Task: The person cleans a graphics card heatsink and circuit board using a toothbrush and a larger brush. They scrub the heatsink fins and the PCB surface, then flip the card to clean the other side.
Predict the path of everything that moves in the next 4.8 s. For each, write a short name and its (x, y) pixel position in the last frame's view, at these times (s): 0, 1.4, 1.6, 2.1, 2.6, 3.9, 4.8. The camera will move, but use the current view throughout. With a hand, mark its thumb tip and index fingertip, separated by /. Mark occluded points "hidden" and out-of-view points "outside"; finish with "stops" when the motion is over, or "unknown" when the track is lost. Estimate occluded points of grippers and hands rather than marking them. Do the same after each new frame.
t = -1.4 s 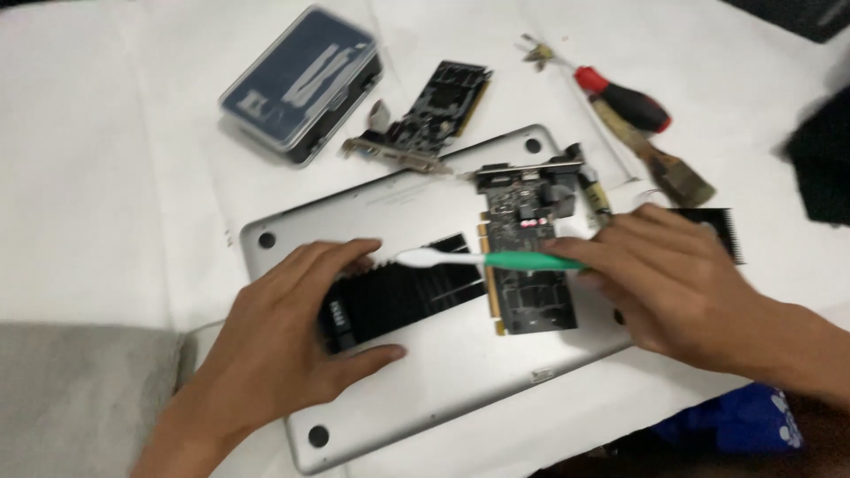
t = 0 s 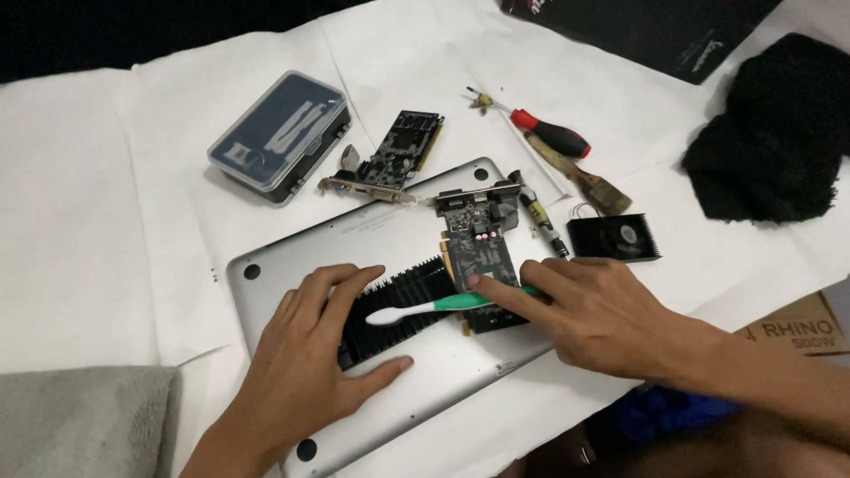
green and white toothbrush: (471, 301) (471, 335) (476, 330) (479, 328) (480, 339) (477, 291) (474, 314)
left hand: (405, 358)/(380, 271) (399, 365)/(396, 327) (404, 370)/(395, 329) (383, 344)/(376, 342) (392, 370)/(394, 342) (409, 345)/(381, 272) (401, 331)/(387, 293)
right hand: (563, 308)/(480, 277) (513, 350)/(483, 314) (520, 338)/(487, 312) (511, 341)/(486, 311) (507, 354)/(481, 317) (535, 285)/(491, 281) (519, 311)/(481, 292)

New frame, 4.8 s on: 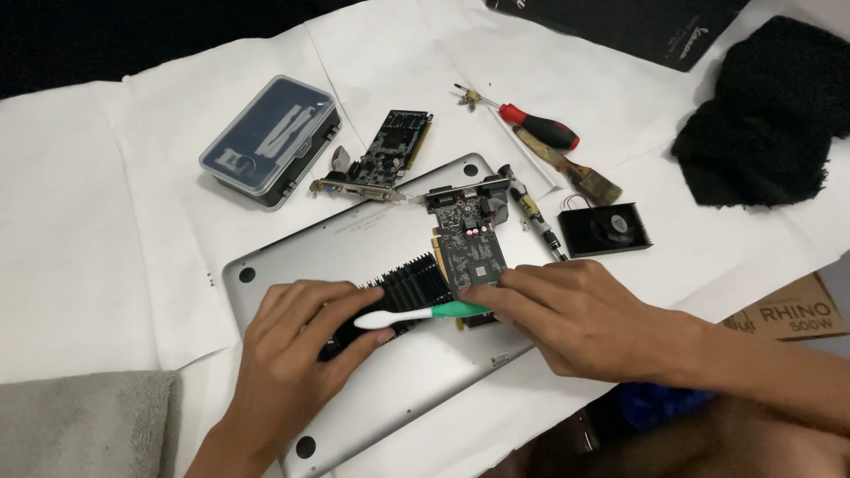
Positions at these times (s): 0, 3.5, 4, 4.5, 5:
green and white toothbrush: (462, 309) (445, 301) (462, 255) (477, 281) (463, 305)
left hand: (390, 329)/(375, 291) (389, 327)/(367, 313) (401, 344)/(356, 268) (390, 333)/(365, 273) (397, 329)/(358, 276)
right hand: (507, 304)/(468, 286) (539, 362)/(526, 334) (560, 264)/(458, 253) (544, 276)/(451, 274) (541, 297)/(437, 298)

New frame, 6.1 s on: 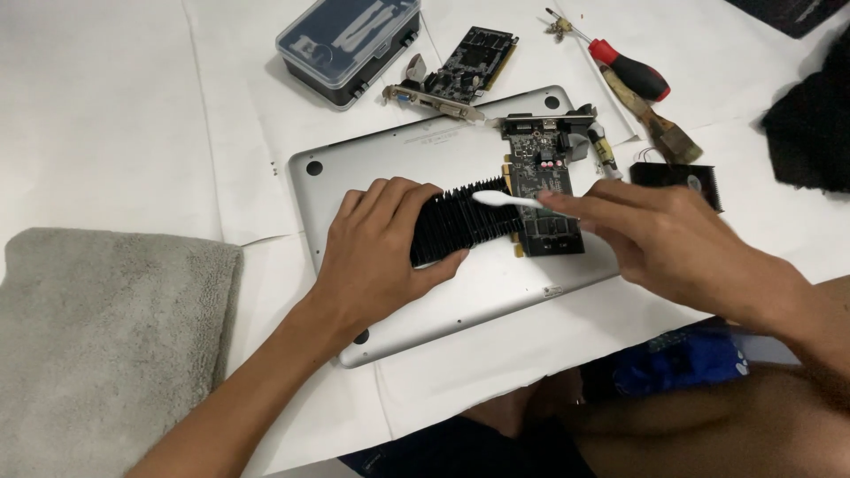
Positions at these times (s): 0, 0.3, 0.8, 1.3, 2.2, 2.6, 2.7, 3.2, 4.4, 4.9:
green and white toothbrush: (551, 204) (560, 191) (569, 194) (561, 200) (509, 196) (592, 170) (673, 124) (550, 166) (596, 193) (706, 135)
left hand: (464, 247)/(437, 193) (465, 249)/(436, 193) (465, 250)/(437, 194) (465, 279)/(432, 175) (412, 277)/(403, 211) (410, 280)/(403, 213) (411, 280)/(403, 213) (409, 281)/(402, 214) (467, 304)/(448, 218) (473, 292)/(468, 215)
right hand: (593, 223)/(549, 187) (596, 216)/(552, 176) (612, 220)/(561, 180) (605, 229)/(556, 186) (557, 204)/(529, 169) (613, 154)/(599, 136) (613, 143)/(604, 131) (594, 157)/(562, 140) (611, 144)/(612, 133) (644, 135)/(631, 131)

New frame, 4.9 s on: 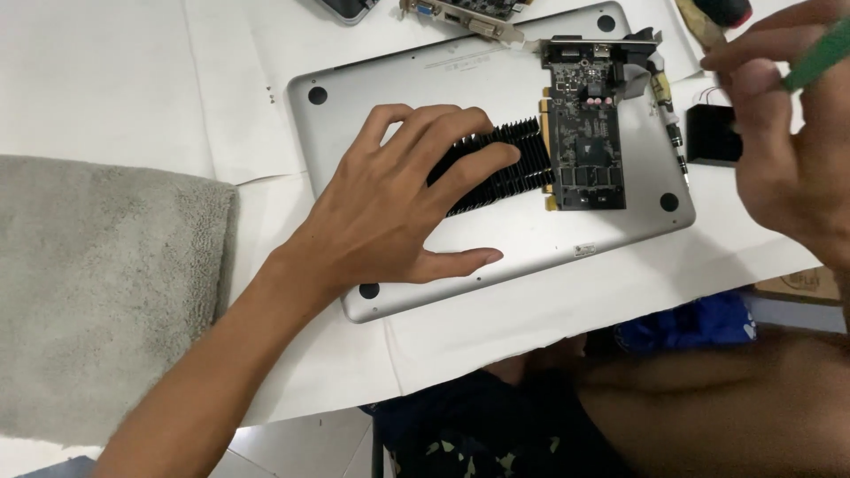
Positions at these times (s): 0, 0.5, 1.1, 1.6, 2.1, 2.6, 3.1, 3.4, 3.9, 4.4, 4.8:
green and white toothbrush: (817, 60) (647, 122) (651, 118) (651, 131) (652, 121) (704, 96) (761, 127) (774, 31) (588, 93) (596, 70) (597, 91)
black finned MSI heatsink: (489, 167) (491, 168) (485, 171) (473, 153) (468, 142) (483, 162) (487, 165) (491, 140) (471, 126) (476, 140) (480, 146)
left hand: (503, 244)/(508, 152) (522, 240)/(501, 160) (481, 208)/(476, 132) (477, 192)/(445, 113) (451, 142)/(435, 110) (448, 130)/(499, 125) (455, 137)/(496, 124) (490, 188)/(472, 87) (473, 168)/(425, 94) (469, 185)/(443, 106) (478, 186)/(447, 78)
right hand: (732, 59)/(714, 54) (685, 96)/(664, 75) (718, 81)/(696, 47) (704, 61)/(690, 37) (704, 60)/(702, 28) (720, 34)/outside (697, 64)/(676, 10) (742, 68)/(730, 18) (664, 101)/(648, 69) (664, 86)/(642, 49) (664, 92)/(646, 76)

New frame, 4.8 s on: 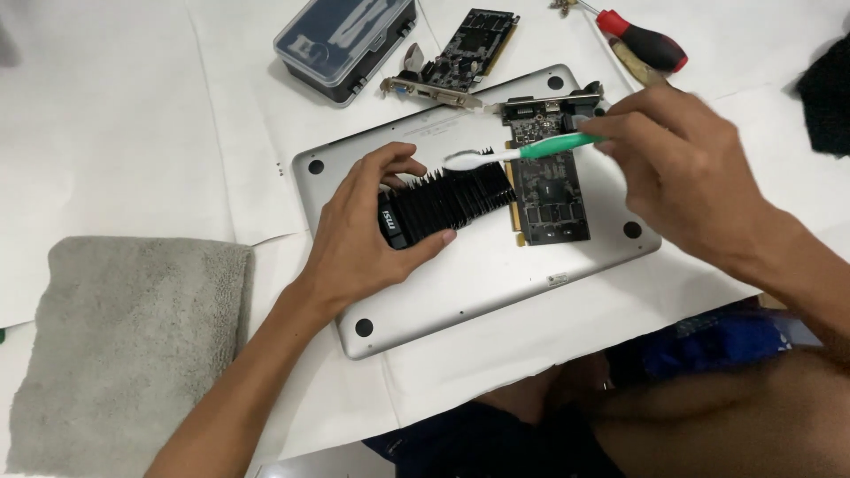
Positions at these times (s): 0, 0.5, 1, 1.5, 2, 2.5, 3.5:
green and white toothbrush: (545, 147) (515, 172) (499, 195) (530, 187) (549, 172) (551, 164) (633, 152)
black finned MSI heatsink: (446, 203) (446, 207) (441, 201) (441, 200) (443, 205) (449, 202) (458, 216)
left hand: (448, 236)/(413, 152) (442, 266)/(422, 160) (412, 261)/(407, 192) (413, 258)/(407, 189) (430, 269)/(413, 177) (439, 249)/(423, 182) (461, 229)/(465, 198)
right hand: (602, 144)/(582, 133) (567, 175)/(540, 157) (561, 159)/(511, 164) (593, 152)/(539, 153) (627, 144)/(568, 139) (617, 147)/(565, 147) (657, 155)/(639, 138)

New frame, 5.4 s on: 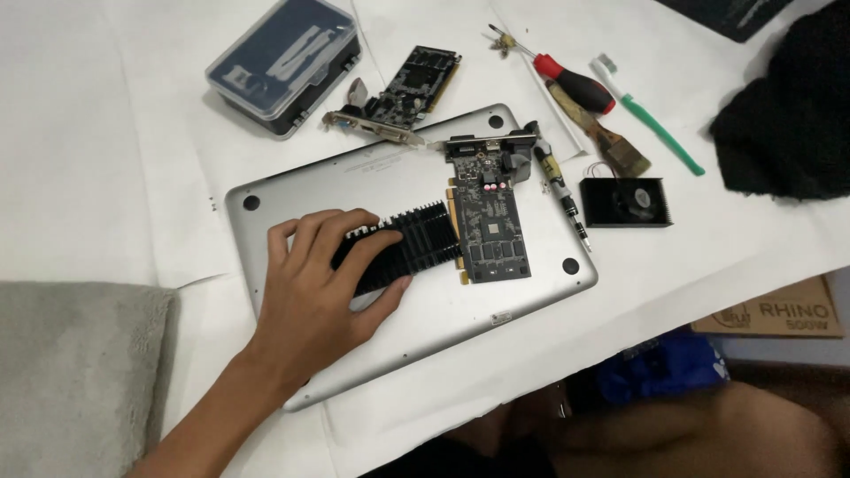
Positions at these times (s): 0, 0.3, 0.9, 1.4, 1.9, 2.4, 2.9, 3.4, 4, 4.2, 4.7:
green and white toothbrush: (648, 119) (648, 119) (648, 119) (648, 119) (648, 119) (633, 101) (659, 65) (579, 326) (563, 312) (576, 295) (600, 301)
graphics card with blue VGA port: (406, 94) (406, 94) (417, 101) (415, 86) (426, 5) (423, 163) (472, 336) (449, 302) (437, 298) stops
left hand: (404, 270)/(391, 236) (407, 274)/(389, 239) (398, 110)/(361, 151) (382, 112)/(368, 133) outside/(340, 14) (364, 185)/(348, 157) (428, 366)/(394, 327) (394, 328)/(434, 277) (372, 314)/(426, 280) (371, 315)/(426, 277) (372, 322)/(428, 284)

